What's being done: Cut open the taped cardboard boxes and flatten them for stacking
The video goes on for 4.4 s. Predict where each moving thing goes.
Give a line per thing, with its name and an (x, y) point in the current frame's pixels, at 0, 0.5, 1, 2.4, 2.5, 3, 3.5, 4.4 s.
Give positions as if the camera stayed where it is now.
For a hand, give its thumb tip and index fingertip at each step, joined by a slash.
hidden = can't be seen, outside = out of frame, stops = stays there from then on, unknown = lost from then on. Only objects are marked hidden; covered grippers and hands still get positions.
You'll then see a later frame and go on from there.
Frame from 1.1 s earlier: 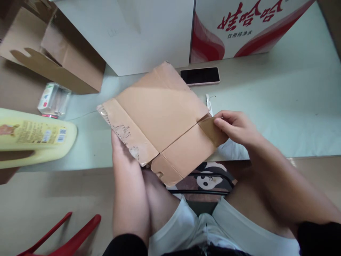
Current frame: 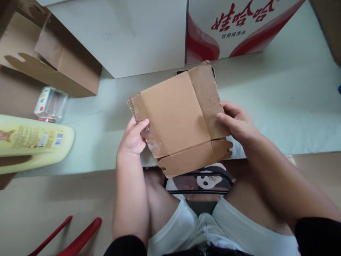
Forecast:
small brown cardboard box: (180, 119) (185, 130) (155, 93) outside outside outside hidden hidden
small brown cardboard box: (52, 53) (52, 53) (52, 53) (52, 53) (52, 53) (52, 53) (52, 53) (83, 87)
left hand: (150, 120)/(146, 113) (162, 120)/(155, 112) (118, 114)/(117, 113) (137, 111)/(140, 115) (134, 111)/(138, 115) (120, 115)/(127, 119) (99, 121)/(106, 124) (61, 142)/(69, 142)
right hand: (214, 114)/(211, 111) (214, 110)/(214, 101) (222, 100)/(218, 106) outside (333, 39)/(330, 41) (246, 88)/(244, 89) (120, 91)/(114, 90) (96, 99)/(98, 107)

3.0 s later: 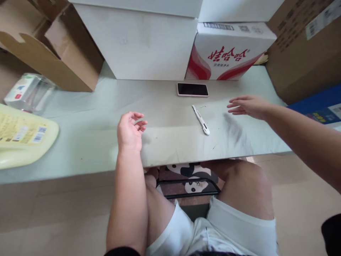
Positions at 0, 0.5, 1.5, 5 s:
small brown cardboard box: (56, 50) (56, 50) (94, 81) (169, 123)
left hand: (131, 112)/(137, 116) (109, 115)/(116, 119) (58, 134)/(65, 135) (157, 110)/(151, 101)
right hand: (231, 103)/(230, 103) (129, 91)/(124, 89) (119, 93)/(118, 100) (204, 145)/(193, 124)

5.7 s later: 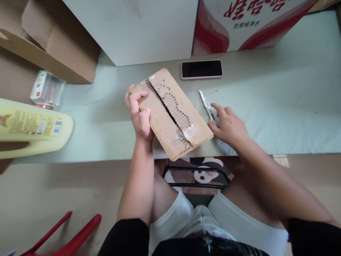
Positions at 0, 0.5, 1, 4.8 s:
small brown cardboard box: (169, 114) (175, 110) (183, 101) (181, 92)
white utility knife: (208, 107) (231, 103) (255, 122) (228, 106)
left hand: (147, 109)/(147, 97) (151, 105)/(149, 96) (159, 102)/(154, 95) (133, 105)/(145, 105)
right hand: (211, 121)/(212, 105) (233, 124)/(227, 121) (250, 159)/(244, 147) (213, 114)/(213, 115)

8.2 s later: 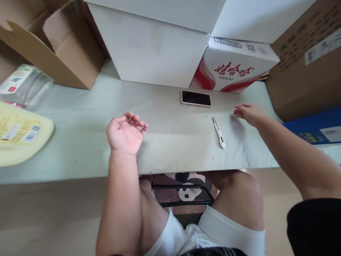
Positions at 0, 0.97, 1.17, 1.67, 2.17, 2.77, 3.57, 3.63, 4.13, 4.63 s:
small brown cardboard box: (59, 48) (46, 41) (65, 66) (183, 132) (189, 131) (183, 136) (196, 147) (197, 146) (197, 147) (178, 135)
left hand: (125, 118)/(128, 117) (88, 126)/(93, 128) (75, 133)/(80, 133) (103, 140)/(132, 126) (161, 130)/(152, 121) (164, 129)/(163, 118) (176, 154)/(179, 141) (179, 154)/(181, 142) (179, 151)/(182, 140) unknown
right hand: (235, 107)/(235, 109) (49, 78)/(37, 71) (84, 91)/(80, 90) (211, 135)/(215, 134) (219, 143)/(230, 122) (225, 152)/(214, 143) (248, 160)/(238, 152) (247, 159)/(239, 153) (242, 151)/(237, 142) (226, 151)/(218, 141)

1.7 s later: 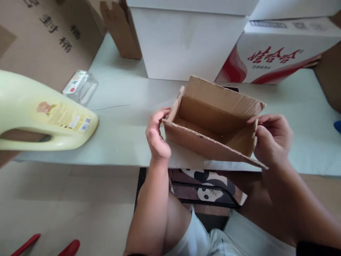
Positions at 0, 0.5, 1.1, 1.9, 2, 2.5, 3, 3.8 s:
small brown cardboard box: (213, 124) (221, 124) (216, 129) (235, 144) (236, 144) (234, 144) (214, 129) (241, 136)
left hand: (148, 124)/(168, 114) (193, 120)/(184, 110) (196, 119)/(195, 109) (208, 145)/(211, 133) (211, 146)/(213, 133) (210, 143)/(212, 132) unknown
right hand: (251, 125)/(256, 125) (259, 136)/(275, 112) (268, 146)/(251, 136) (299, 158)/(282, 149) (297, 156)/(284, 150) (288, 147)/(281, 137) (265, 147)/(254, 136) (297, 150)/(284, 146)

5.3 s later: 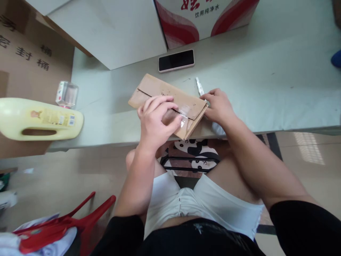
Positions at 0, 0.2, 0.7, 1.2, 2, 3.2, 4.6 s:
small brown cardboard box: (168, 105) (168, 104) (169, 104) (168, 103) (168, 102) (168, 103) (158, 105)
white utility knife: (201, 90) (204, 92) (208, 99) (222, 86) (203, 133) (224, 125) (238, 101)
left hand: (178, 116)/(178, 112) (176, 120)/(184, 115) (179, 127)/(185, 115) (182, 134)/(187, 119) (182, 135)/(186, 120) (182, 135)/(187, 119) (157, 121)/(157, 120)
right hand: (200, 105)/(200, 100) (203, 107)/(202, 102) (207, 105)/(208, 98) (222, 92)/(223, 88) (211, 139)/(212, 142) (242, 121)/(228, 132) (262, 87)/(247, 99)

